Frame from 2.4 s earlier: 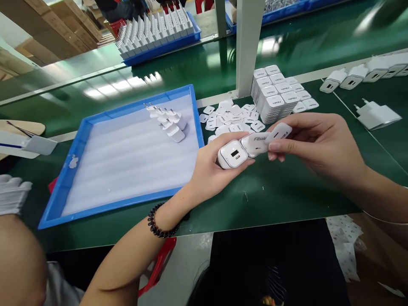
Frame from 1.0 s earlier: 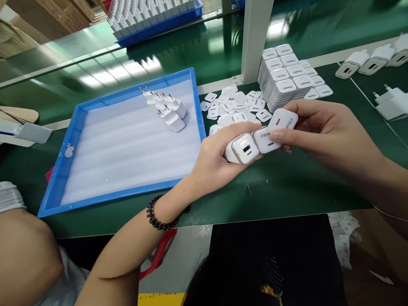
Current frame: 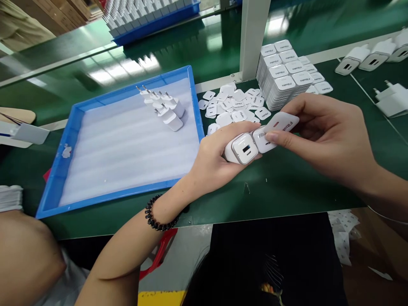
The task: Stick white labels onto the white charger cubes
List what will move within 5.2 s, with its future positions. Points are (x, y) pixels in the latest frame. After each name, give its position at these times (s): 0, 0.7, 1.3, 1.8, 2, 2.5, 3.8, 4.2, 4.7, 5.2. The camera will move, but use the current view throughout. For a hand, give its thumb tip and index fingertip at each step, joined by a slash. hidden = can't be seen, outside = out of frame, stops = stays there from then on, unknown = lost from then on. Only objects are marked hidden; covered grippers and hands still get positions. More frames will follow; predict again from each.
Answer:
pair of white charger cubes: (252, 145) (250, 143) (251, 145) (247, 151) (246, 152) (246, 152) (246, 155) (247, 156) (249, 160) (249, 160)
white printed label: (282, 124) (280, 122) (283, 126) (260, 152) (257, 152) (257, 153) (254, 155) (254, 156) stops
left hand: (265, 158)/(269, 133) (266, 160)/(265, 132) (265, 158)/(265, 134) (261, 158)/(266, 140) (262, 158)/(266, 141) (260, 157)/(266, 140) (257, 155)/(265, 143) (256, 155)/(264, 144) (257, 158)/(266, 148) (258, 158)/(264, 152)
right hand: (265, 135)/(284, 136) (264, 132)/(276, 132) (276, 132)/(290, 137) (257, 157)/(260, 148) (256, 154)/(259, 147) (255, 157)/(259, 150) (254, 155)/(261, 150) (253, 156)/(264, 148) (250, 161)/(268, 152) (256, 157)/(267, 159)

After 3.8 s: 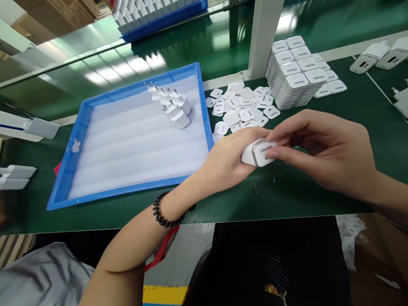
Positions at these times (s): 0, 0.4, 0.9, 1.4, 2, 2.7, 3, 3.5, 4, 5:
pair of white charger cubes: (255, 153) (256, 154) (258, 158) (257, 158) (269, 154) (272, 166) (266, 150) (263, 149) (267, 156) (254, 158)
white printed label: (265, 153) (265, 154) (266, 157) (265, 157) (262, 156) (266, 166) (255, 151) (249, 152) (258, 161) (243, 147)
left hand: (266, 154)/(275, 141) (266, 154)/(274, 142) (266, 157)/(276, 147) (267, 157)/(274, 150) (278, 165)/(282, 146) (279, 177)/(279, 165) (280, 172)/(280, 144) (275, 166)/(283, 137) (270, 164)/(288, 146) (254, 159)/(255, 130)
right hand: (265, 153)/(272, 148) (264, 154)/(275, 146) (260, 159)/(280, 150) (266, 155)/(279, 157) (261, 168)/(256, 119) (263, 153)/(242, 144) (271, 135)/(248, 125) (275, 130)/(252, 133) (264, 154)/(256, 142) (278, 100)/(263, 130)

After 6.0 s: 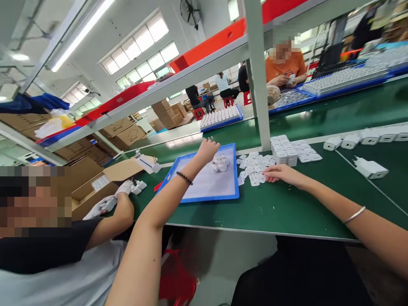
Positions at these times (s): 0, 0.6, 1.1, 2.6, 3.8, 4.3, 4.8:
pair of white charger cubes: (371, 168) (360, 159) (396, 151) outside (268, 185) (270, 197) (270, 193)
left hand: (221, 156)/(219, 149) (261, 182)/(264, 183) (261, 181)/(264, 183) (262, 180)/(265, 183) (263, 189)/(272, 178) (273, 199)/(276, 187) (264, 192)/(274, 184)
right hand: (262, 173)/(264, 176) (346, 150)/(358, 143) (394, 146)/outside outside (263, 188)/(261, 166) (272, 167)/(268, 165) (285, 173)/(280, 170)

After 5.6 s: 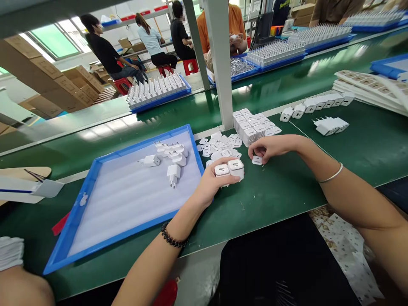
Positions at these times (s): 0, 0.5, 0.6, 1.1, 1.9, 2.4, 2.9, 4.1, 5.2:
pair of white charger cubes: (229, 169) (226, 167) (224, 170) (230, 172) (231, 172) (231, 173) (230, 173) (221, 165) (226, 169)
white printed label: (257, 160) (260, 157) (250, 158) (235, 166) (234, 169) (235, 170) (236, 169) (226, 161) (232, 165)
left hand: (242, 179)/(238, 162) (235, 172)/(229, 155) (233, 172)/(228, 156) (238, 178)/(237, 161) (236, 178)/(237, 162) (237, 178)/(238, 163) (240, 179)/(240, 165) (234, 173)/(227, 156) (236, 176)/(234, 159)
right hand: (262, 165)/(253, 160) (256, 162)/(263, 160) (248, 159)/(254, 162) (235, 169)/(242, 163) (230, 173)/(242, 165) (231, 173)/(242, 160) (229, 179)/(229, 168) (239, 154)/(240, 150) (240, 151)/(242, 153)

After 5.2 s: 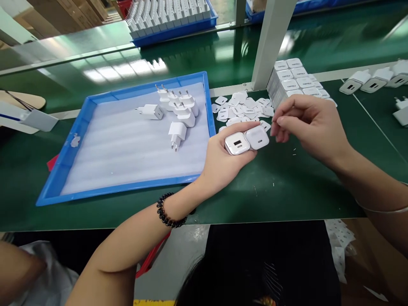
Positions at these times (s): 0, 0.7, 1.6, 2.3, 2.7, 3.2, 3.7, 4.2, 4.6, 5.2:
pair of white charger cubes: (247, 140) (241, 137) (249, 145) (243, 140) (252, 147) (256, 151) (246, 153) (247, 154) (248, 154) (249, 158)
white printed label: (258, 137) (251, 132) (261, 143) (254, 136) (263, 145) (267, 150) hidden hidden hidden hidden
white printed label: hidden (265, 114) (271, 126) (268, 118) (285, 114) (278, 128) (253, 152) (253, 152) (252, 153) (254, 156)
left hand: (258, 153)/(264, 129) (255, 148)/(254, 123) (264, 157)/(266, 135) (256, 154)/(257, 128) (261, 158)/(267, 137) (263, 161)/(270, 143) (267, 157)/(271, 147) (265, 158)/(269, 150) stops
right hand: (274, 119)/(277, 122) (261, 120)/(263, 114) (263, 128)/(270, 127) (258, 124)/(256, 125) (268, 118)/(278, 112) (272, 132)/(283, 136) (254, 154)/(263, 159) (255, 153)/(264, 159) (254, 153)/(265, 159) (253, 156)/(267, 162)

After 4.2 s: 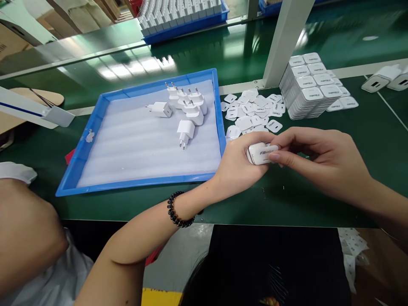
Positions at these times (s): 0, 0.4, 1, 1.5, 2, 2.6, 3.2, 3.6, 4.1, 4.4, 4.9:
pair of white charger cubes: (257, 154) (258, 155) (259, 158) (263, 161) (262, 161) (264, 160) (274, 168) (275, 169) (274, 171) (276, 170) (183, 138)
white printed label: (265, 153) (264, 154) (265, 157) (266, 160) (267, 162) (268, 160) (268, 167) (268, 167) (268, 170) (270, 173) hidden
left hand: (276, 159)/(282, 151) (276, 158)/(282, 150) (273, 158)/(282, 153) (269, 159)/(277, 159) (269, 161)/(279, 159) (271, 160)/(280, 160) (277, 169)/(292, 167) (282, 173)/(300, 166) (274, 168)/(293, 166) (275, 170)/(289, 168) (219, 139)/(232, 129)
right hand: (267, 154)/(277, 161) (266, 154)/(277, 160) (264, 157)/(279, 164) (266, 159)/(284, 167) (268, 160)/(285, 168) (269, 159)/(289, 165) (258, 160)/(247, 152) (269, 168)/(244, 149) (254, 161)/(245, 151) (273, 126)/(245, 130) (289, 113)/(261, 103)

